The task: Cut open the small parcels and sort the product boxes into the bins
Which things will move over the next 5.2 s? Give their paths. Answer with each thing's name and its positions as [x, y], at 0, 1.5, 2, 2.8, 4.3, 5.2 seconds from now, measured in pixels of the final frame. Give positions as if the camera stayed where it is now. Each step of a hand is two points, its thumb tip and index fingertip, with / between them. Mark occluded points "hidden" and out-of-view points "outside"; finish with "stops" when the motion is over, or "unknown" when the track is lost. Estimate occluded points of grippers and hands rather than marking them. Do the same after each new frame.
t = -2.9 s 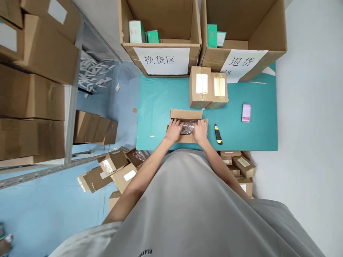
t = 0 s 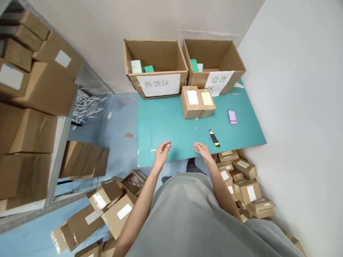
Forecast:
small taped cardboard parcel: [207, 102] [207, 102] [206, 97] [208, 132] [179, 138] [180, 137]
left hand: [170, 144]/[170, 142] [209, 120]/[207, 120] [206, 121]/[204, 121] [177, 136]/[177, 135] [166, 143]/[167, 144] [166, 140]/[165, 141]
right hand: [194, 142]/[192, 144] [225, 115]/[230, 112] [202, 106]/[205, 102] [208, 142]/[215, 136] [192, 137]/[191, 141] [193, 133]/[193, 136]

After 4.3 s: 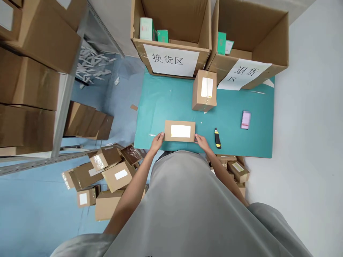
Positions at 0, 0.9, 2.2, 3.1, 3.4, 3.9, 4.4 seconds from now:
small taped cardboard parcel: [180, 131] [180, 131] [180, 130] [179, 134] [180, 134] [194, 138] [193, 135]
left hand: [164, 133]/[165, 133] [165, 131]/[164, 131] [162, 136]/[164, 133] [164, 132]/[163, 133] [164, 133]/[165, 133] [201, 142]/[196, 141] [194, 138]/[190, 136]
right hand: [193, 134]/[191, 137] [195, 130]/[195, 133] [194, 139]/[193, 138] [193, 134]/[193, 137] [193, 134]/[194, 137] [207, 137]/[207, 139] [206, 137]/[205, 139]

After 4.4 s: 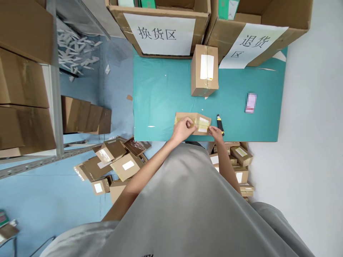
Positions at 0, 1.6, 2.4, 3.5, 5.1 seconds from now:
small taped cardboard parcel: [193, 124] [166, 119] [180, 115] [180, 118] [179, 113]
larger taped cardboard parcel: [205, 71] [205, 71] [205, 71] [205, 71] [204, 63]
right hand: [208, 124]/[207, 127] [166, 137]/[163, 123] [192, 129]/[193, 125] [197, 119]/[197, 117] [194, 80]/[191, 76]

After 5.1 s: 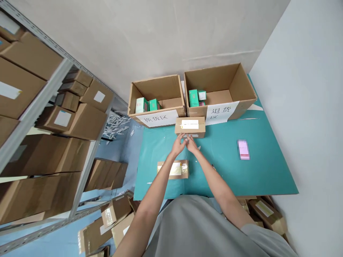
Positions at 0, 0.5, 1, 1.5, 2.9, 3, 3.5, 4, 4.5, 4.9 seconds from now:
small taped cardboard parcel: [174, 169] [174, 169] [175, 169] [180, 178] [175, 177] [176, 177] [177, 177] [169, 178] [179, 180] [176, 181]
yellow and black utility knife: [214, 169] [214, 170] [198, 174] [196, 176] [174, 179] [176, 178] [210, 175] [190, 182] [190, 176] [174, 192]
left hand: [187, 139]/[187, 134] [158, 162]/[153, 160] [168, 167]/[164, 161] [167, 183]/[166, 173] [167, 183]/[168, 174] [167, 183]/[168, 174] [165, 182]/[165, 174] [157, 182]/[155, 175] unknown
right hand: [184, 140]/[183, 137] [211, 169]/[217, 164] [198, 167]/[197, 167] [197, 174]/[199, 174] [170, 179]/[172, 176] [172, 178]/[174, 176] [204, 175]/[206, 173] [183, 175]/[189, 179] [188, 176]/[193, 180] [175, 193]/[178, 187]

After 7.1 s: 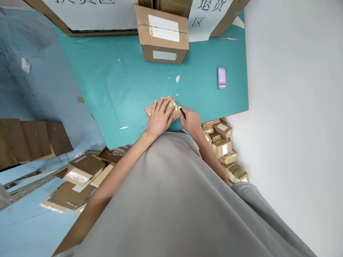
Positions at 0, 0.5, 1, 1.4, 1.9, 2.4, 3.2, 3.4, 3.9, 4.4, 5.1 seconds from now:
small taped cardboard parcel: [163, 110] [163, 109] [163, 111] [155, 118] [163, 110] [193, 99] [192, 100] [192, 100] [190, 101] [176, 104] [170, 107]
yellow and black utility knife: [182, 112] [178, 108] [184, 117] [195, 125] [184, 104] [208, 90] [189, 100] [202, 96] [219, 97] [202, 103] [186, 98]
left hand: [176, 116]/[177, 106] [176, 119]/[176, 104] [176, 121]/[177, 106] [167, 128]/[163, 112] [163, 119]/[151, 110] [182, 106]/[176, 102] [179, 108]/[178, 99] [180, 107]/[178, 99] [176, 107]/[175, 99] [159, 109]/[153, 106] [157, 104]/[154, 104]
right hand: [182, 114]/[179, 109] [180, 109]/[178, 107] [184, 121]/[185, 118] [189, 122]/[188, 128] [179, 101]/[178, 107] [207, 91]/[204, 91] [187, 101]/[185, 102] [196, 99]/[196, 101] [216, 99]/[213, 98] [196, 98]/[197, 105] [183, 101]/[183, 100]

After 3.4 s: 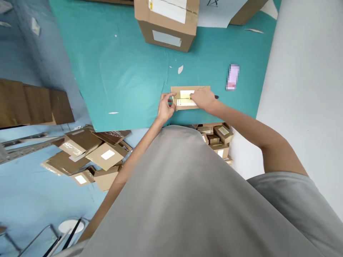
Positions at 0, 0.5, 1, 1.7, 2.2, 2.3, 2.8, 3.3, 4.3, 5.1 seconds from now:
small taped cardboard parcel: [190, 98] [188, 99] [171, 100] [160, 103] [159, 103] [159, 102] [160, 105] [160, 106] [158, 100] [158, 101]
yellow and black utility knife: [202, 96] [221, 101] [199, 104] [179, 97] [152, 115] [151, 115] [150, 120] [149, 121] [183, 106] [178, 106]
left hand: [175, 104]/[175, 94] [171, 103]/[171, 94] [152, 102]/[147, 96] [145, 97]/[142, 95] [145, 100]/[144, 98] [146, 100]/[144, 97] [145, 101]/[145, 99] [147, 104]/[146, 102] [176, 109]/[177, 101] [173, 109]/[176, 100]
right hand: [194, 99]/[194, 100] [217, 102]/[215, 101] [193, 98]/[194, 105] [173, 100]/[176, 98] [150, 118]/[152, 112] [150, 119]/[152, 113] [150, 123]/[154, 118] [154, 128]/[155, 124] [182, 107]/[181, 100] [178, 109]/[180, 102]

